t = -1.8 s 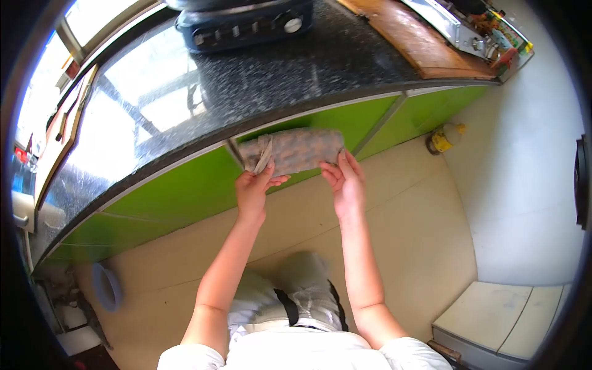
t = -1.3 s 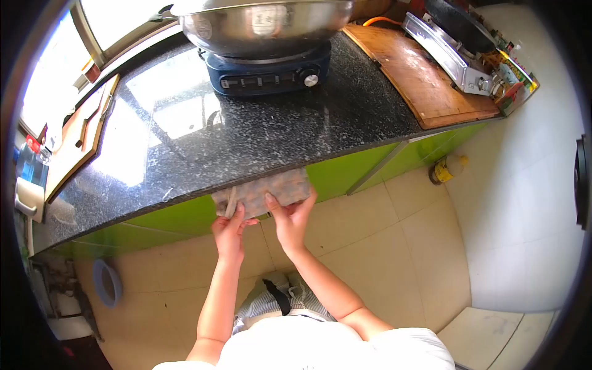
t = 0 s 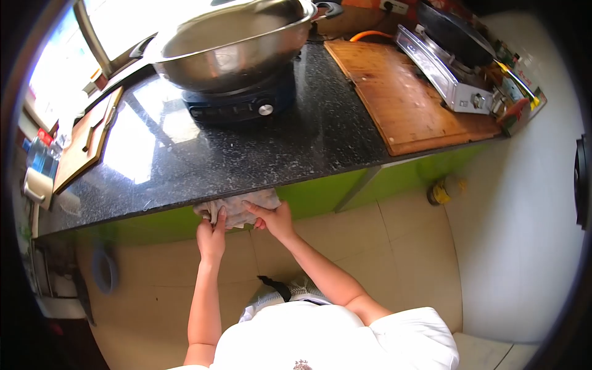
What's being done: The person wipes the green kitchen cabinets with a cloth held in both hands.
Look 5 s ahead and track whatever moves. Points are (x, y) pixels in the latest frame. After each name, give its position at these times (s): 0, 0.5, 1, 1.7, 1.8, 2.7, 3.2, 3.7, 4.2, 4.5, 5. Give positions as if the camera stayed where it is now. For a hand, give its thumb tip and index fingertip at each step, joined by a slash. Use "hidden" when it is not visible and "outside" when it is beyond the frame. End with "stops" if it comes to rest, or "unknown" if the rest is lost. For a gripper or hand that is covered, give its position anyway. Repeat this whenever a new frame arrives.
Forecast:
gray patterned cloth: (238, 207) (338, 185) (262, 202) (241, 209) (237, 209) (246, 209) (352, 185) (244, 213) (342, 192) (258, 214) (333, 196)
left hand: (225, 212)/(223, 219) (323, 191)/(321, 194) (250, 207)/(252, 209) (231, 216)/(231, 216) (227, 215)/(227, 215) (235, 214)/(234, 216) (339, 194)/(337, 203) (236, 220)/(236, 228) (328, 202)/(321, 213) (248, 222)/(248, 225) (322, 205)/(313, 217)
right hand: (252, 205)/(257, 205) (355, 179)/(351, 189) (284, 196)/(283, 202) (258, 206)/(260, 211) (252, 208)/(255, 213) (263, 205)/(263, 209) (366, 182)/(363, 189) (259, 211)/(259, 214) (355, 189)/(350, 194) (274, 211)/(273, 217) (343, 195)/(341, 200)

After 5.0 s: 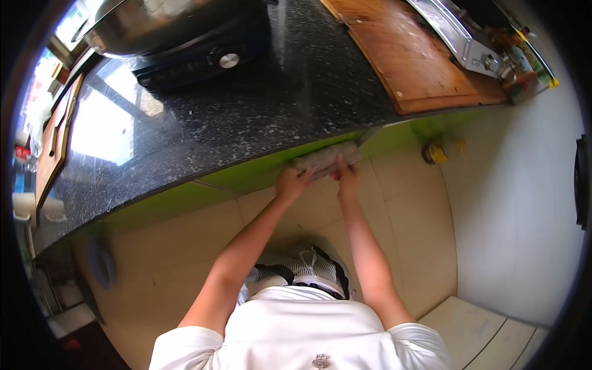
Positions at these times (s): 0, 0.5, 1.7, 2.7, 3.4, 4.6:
gray patterned cloth: (325, 160) (219, 198) (254, 188) (338, 149) (332, 153) (254, 178)
left hand: (311, 171)/(302, 185) (212, 205)/(211, 214) (242, 191)/(242, 204) (323, 164)/(318, 164) (317, 166)/(314, 164) (232, 188)/(235, 191)
right hand: (336, 158)/(334, 163) (236, 192)/(237, 202) (272, 184)/(271, 193) (353, 144)/(353, 141) (349, 153)/(351, 150) (266, 177)/(271, 173)

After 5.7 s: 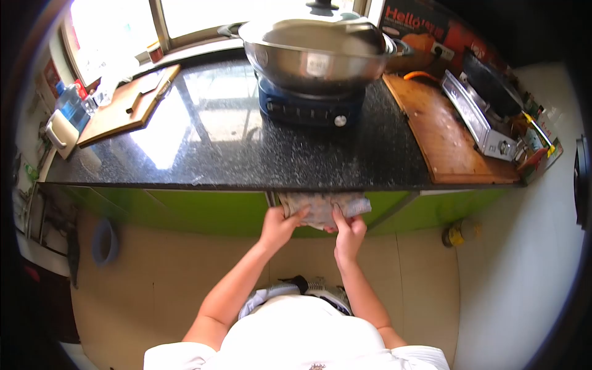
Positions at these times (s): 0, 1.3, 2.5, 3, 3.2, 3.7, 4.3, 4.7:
gray patterned cloth: (322, 207) (320, 207) (318, 210) (311, 220) (318, 214) (316, 224) (331, 209) (320, 219)
left hand: (305, 211)/(305, 208) (305, 208)/(301, 211) (304, 213)/(299, 217) (300, 222)/(297, 227) (307, 214)/(306, 216) (304, 225)/(300, 230) (316, 214)/(311, 220) (307, 223)/(303, 228)
right hand: (334, 211)/(336, 211) (334, 204)/(333, 208) (327, 211)/(332, 216) (318, 223)/(323, 225) (331, 217)/(334, 221) (323, 226)/(327, 227) (343, 209)/(345, 215) (329, 221)/(331, 225)

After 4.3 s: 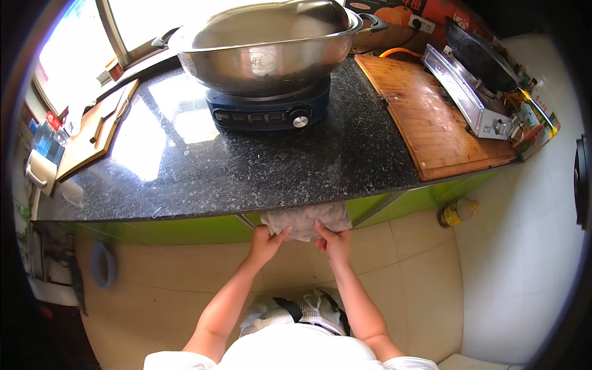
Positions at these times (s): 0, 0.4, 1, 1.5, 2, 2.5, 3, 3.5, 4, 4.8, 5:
gray patterned cloth: (305, 220) (298, 227) (300, 224) (345, 217) (353, 218) (267, 242) (293, 236) (320, 230) (304, 232) (312, 229) (307, 238)
left hand: (289, 228)/(286, 233) (284, 234)/(282, 238) (289, 231)/(282, 230) (335, 218)/(329, 215) (338, 223)/(331, 225) (256, 238)/(255, 234) (348, 222)/(346, 213) (308, 234)/(304, 231) (294, 237)/(285, 244) (302, 234)/(298, 232) (299, 243)/(292, 245)
right hand: (318, 220)/(322, 226) (308, 230)/(310, 233) (311, 226)/(311, 234) (359, 215)/(361, 222) (363, 212)/(362, 220) (281, 233)/(279, 237) (376, 216)/(375, 212) (334, 230)/(334, 221) (313, 234)/(315, 232) (325, 229)/(325, 229) (316, 236)/(316, 240)

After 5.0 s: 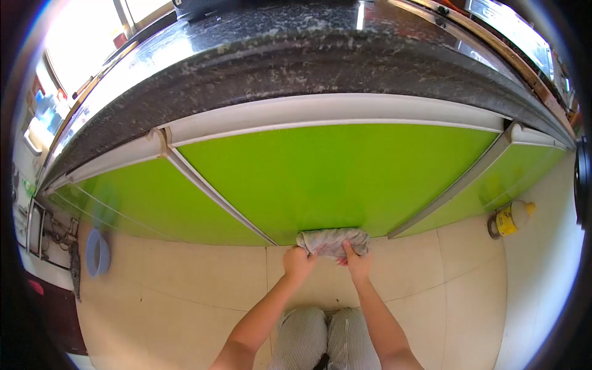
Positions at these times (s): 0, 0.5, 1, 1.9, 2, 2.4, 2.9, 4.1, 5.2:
gray patterned cloth: (332, 242) (343, 225) (339, 222) (332, 213) (330, 233) (333, 235) (327, 222) (325, 246) (327, 250)
left hand: (319, 250)/(310, 251) (320, 231)/(316, 222) (317, 233)/(307, 233) (311, 224)/(308, 219) (313, 239)/(309, 235) (309, 226)/(310, 224) (310, 228)/(303, 225) (313, 248)/(307, 261) (314, 250)/(306, 262)
right hand: (346, 240)/(345, 247) (368, 222)/(365, 222) (356, 227)/(354, 230) (358, 217)/(358, 221) (346, 233)/(347, 237) (358, 222)/(357, 244) (348, 224)/(350, 225) (335, 244)/(339, 255) (339, 244)/(338, 251)

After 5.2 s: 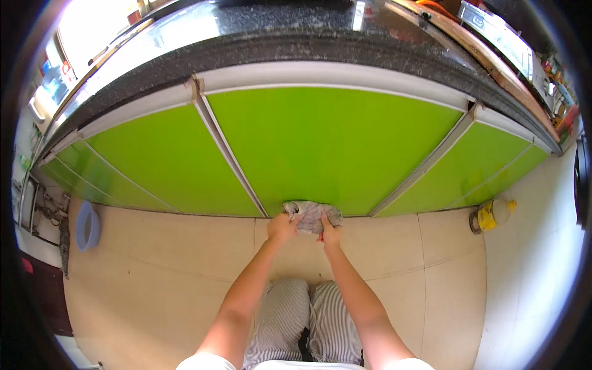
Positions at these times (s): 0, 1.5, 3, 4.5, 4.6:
gray patterned cloth: (313, 216) (331, 155) (312, 220) (287, 213) (283, 205)
left hand: (301, 215)/(293, 227) (306, 159)/(304, 158) (299, 226)/(293, 230) (272, 205)/(275, 211) (265, 198)/(266, 200)
right hand: (324, 211)/(323, 219) (353, 159)/(349, 164) (322, 217)/(321, 232) (299, 209)/(297, 219) (296, 200)/(293, 211)

